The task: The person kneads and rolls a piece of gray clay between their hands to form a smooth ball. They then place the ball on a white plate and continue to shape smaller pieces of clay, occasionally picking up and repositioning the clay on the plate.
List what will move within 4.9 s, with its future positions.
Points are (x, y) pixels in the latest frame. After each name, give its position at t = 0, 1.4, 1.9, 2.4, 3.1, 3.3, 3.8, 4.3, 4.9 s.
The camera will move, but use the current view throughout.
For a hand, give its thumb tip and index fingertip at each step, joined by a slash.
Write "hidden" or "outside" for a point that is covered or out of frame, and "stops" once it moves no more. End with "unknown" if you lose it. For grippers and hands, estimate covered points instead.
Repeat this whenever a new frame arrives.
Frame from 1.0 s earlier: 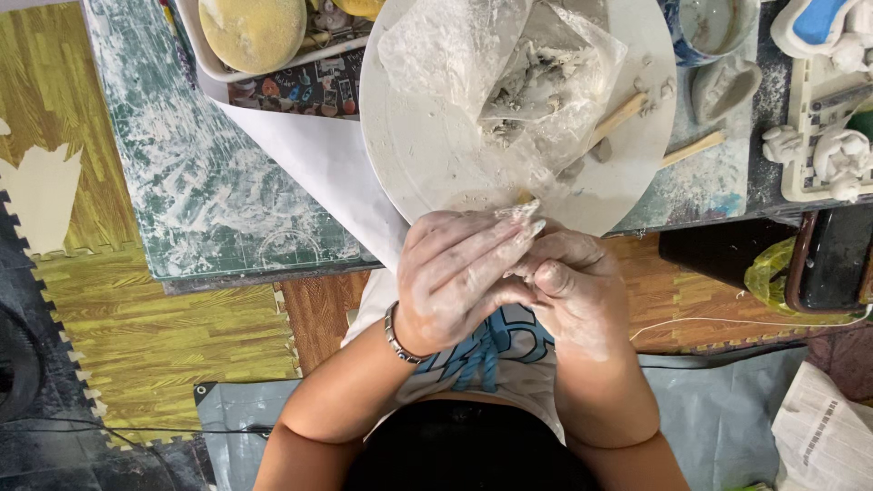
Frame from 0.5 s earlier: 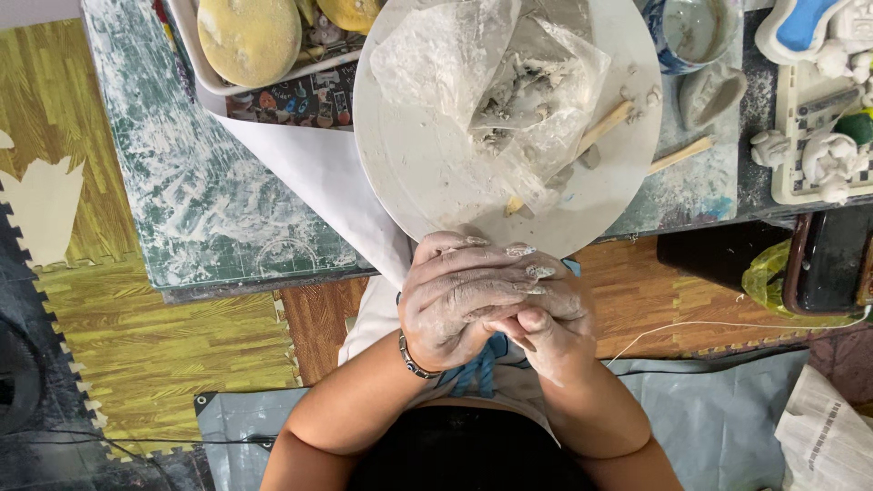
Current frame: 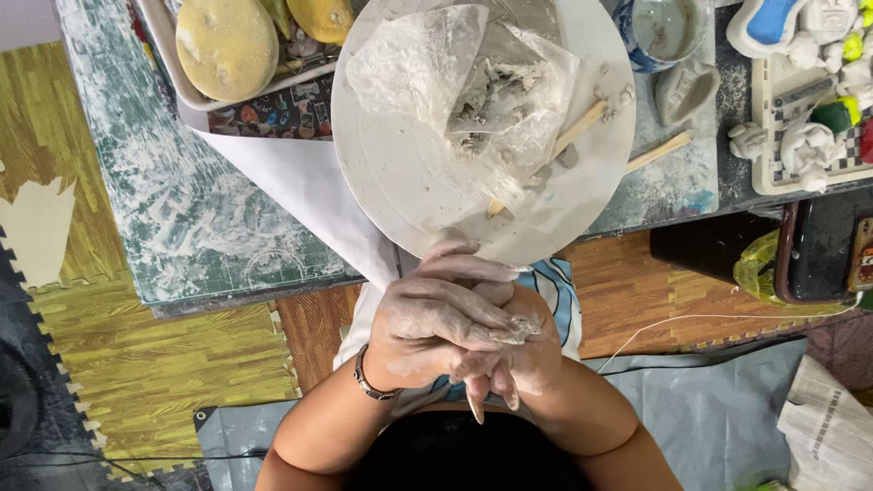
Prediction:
left hand: (468, 365)/(489, 340) (466, 324)/(468, 292) (480, 325)/(493, 309) (469, 324)/(473, 330) (435, 308)/(465, 278) (375, 316)/(399, 291) (315, 277)/(335, 270) (329, 276)/(354, 274) (333, 274)/(361, 274)
right hand: (490, 354)/(464, 325) (479, 343)/(507, 298) (469, 346)/(473, 307) (459, 343)/(460, 309) (560, 243)/(546, 248) outside outside outside outside

